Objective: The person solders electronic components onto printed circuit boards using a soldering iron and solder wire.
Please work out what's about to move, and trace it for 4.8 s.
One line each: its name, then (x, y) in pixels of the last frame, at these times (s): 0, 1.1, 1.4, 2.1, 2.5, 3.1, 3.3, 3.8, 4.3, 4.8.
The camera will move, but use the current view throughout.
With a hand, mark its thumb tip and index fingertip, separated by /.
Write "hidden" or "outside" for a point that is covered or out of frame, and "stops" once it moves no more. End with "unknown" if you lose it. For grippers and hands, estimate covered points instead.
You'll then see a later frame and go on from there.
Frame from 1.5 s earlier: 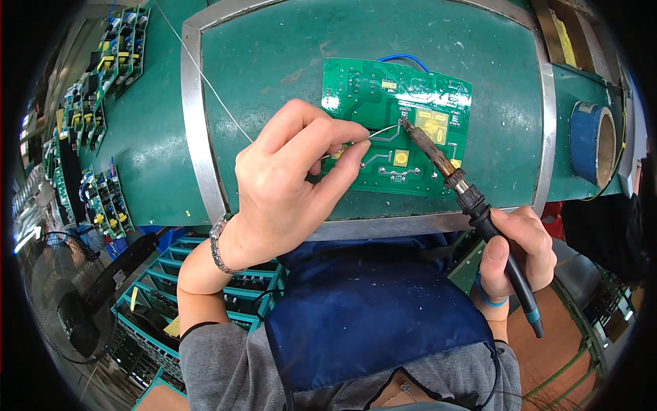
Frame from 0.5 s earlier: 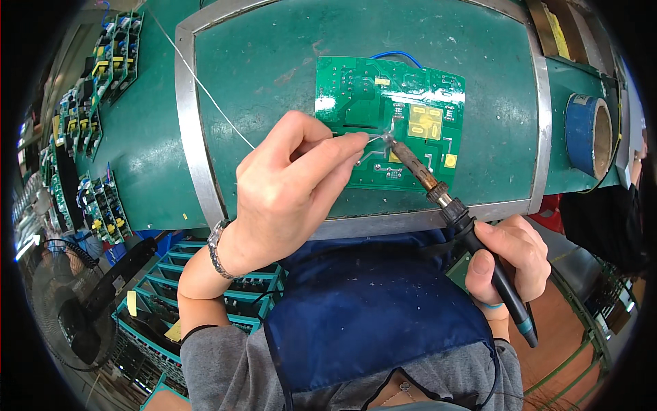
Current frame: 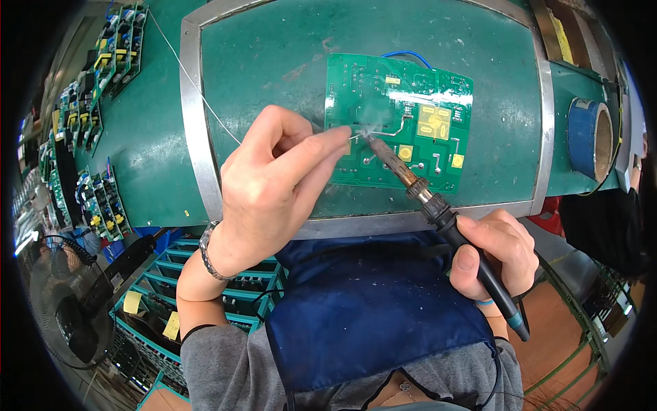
soldering iron with black handle: (442, 218) (465, 233) (450, 234) (437, 243) (460, 248) (451, 248) (459, 257) (460, 246) (464, 245) (473, 246)
silver solder wire: (223, 124) (228, 150) (225, 150) (215, 149) (225, 149) (227, 135) (225, 147) (238, 137) (241, 128) (249, 124)
left hand: (325, 151)/(343, 132) (347, 170)/(355, 158) (345, 170)/(353, 158) (327, 176)/(334, 163) (343, 190)/(354, 177) (348, 185)/(360, 168) (343, 189)/(357, 175) (365, 195)/(382, 175) (372, 189)/(388, 170) (371, 192)/(395, 176)
right hand: (450, 243)/(466, 222) (476, 260)/(492, 235) (460, 260)/(476, 237) (449, 272)/(462, 255) (470, 279)/(486, 258) (463, 273)/(475, 257) (466, 286)/(481, 269) (470, 274)/(483, 257) (475, 271)/(488, 253) (483, 275)/(497, 254)

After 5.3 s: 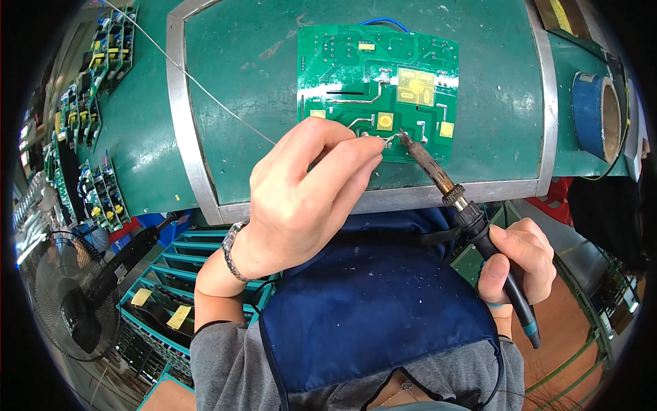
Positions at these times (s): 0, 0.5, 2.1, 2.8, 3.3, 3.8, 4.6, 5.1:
soldering iron with black handle: (473, 223) (475, 223) (490, 216) (493, 217) (492, 232) (514, 210) (506, 206) (526, 223)
silver solder wire: (220, 103) (224, 90) (216, 105) (227, 98) (221, 110) (229, 94) (245, 82) (274, 164)
left hand: (366, 163)/(381, 139) (363, 161)/(388, 142) (385, 146)/(395, 133) (394, 157)/(410, 138) (383, 167)/(403, 149) (396, 143)/(416, 125) (402, 145)/(433, 125) (394, 235)/(415, 223)
right hand: (484, 252)/(499, 230) (489, 256)/(503, 231) (503, 247)/(516, 222) (508, 249)/(519, 224) (506, 261)/(517, 237) (529, 245)/(538, 220) (517, 233)/(530, 213) (551, 269)/(554, 241)

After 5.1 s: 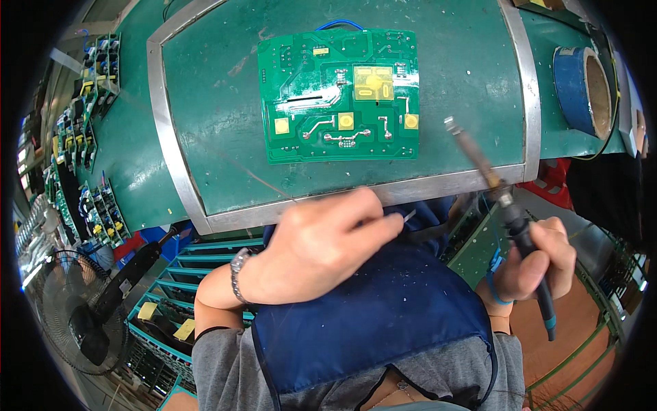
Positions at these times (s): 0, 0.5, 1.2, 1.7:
soldering iron with black handle: (510, 211) (605, 183) (488, 218) (481, 218)
silver solder wire: (251, 173) (227, 95) (222, 106) (217, 113)
green circuit board with yellow patches and blue wire: (340, 94) (341, 86) (347, 80) (347, 80)
left hand: (374, 233)/(393, 220) (370, 152)/(372, 141) (371, 159)/(388, 141) (372, 156)/(390, 138)
right hand: (541, 258)/(544, 227) (609, 192)/(610, 184) (504, 250)/(513, 222) (497, 249)/(507, 223)

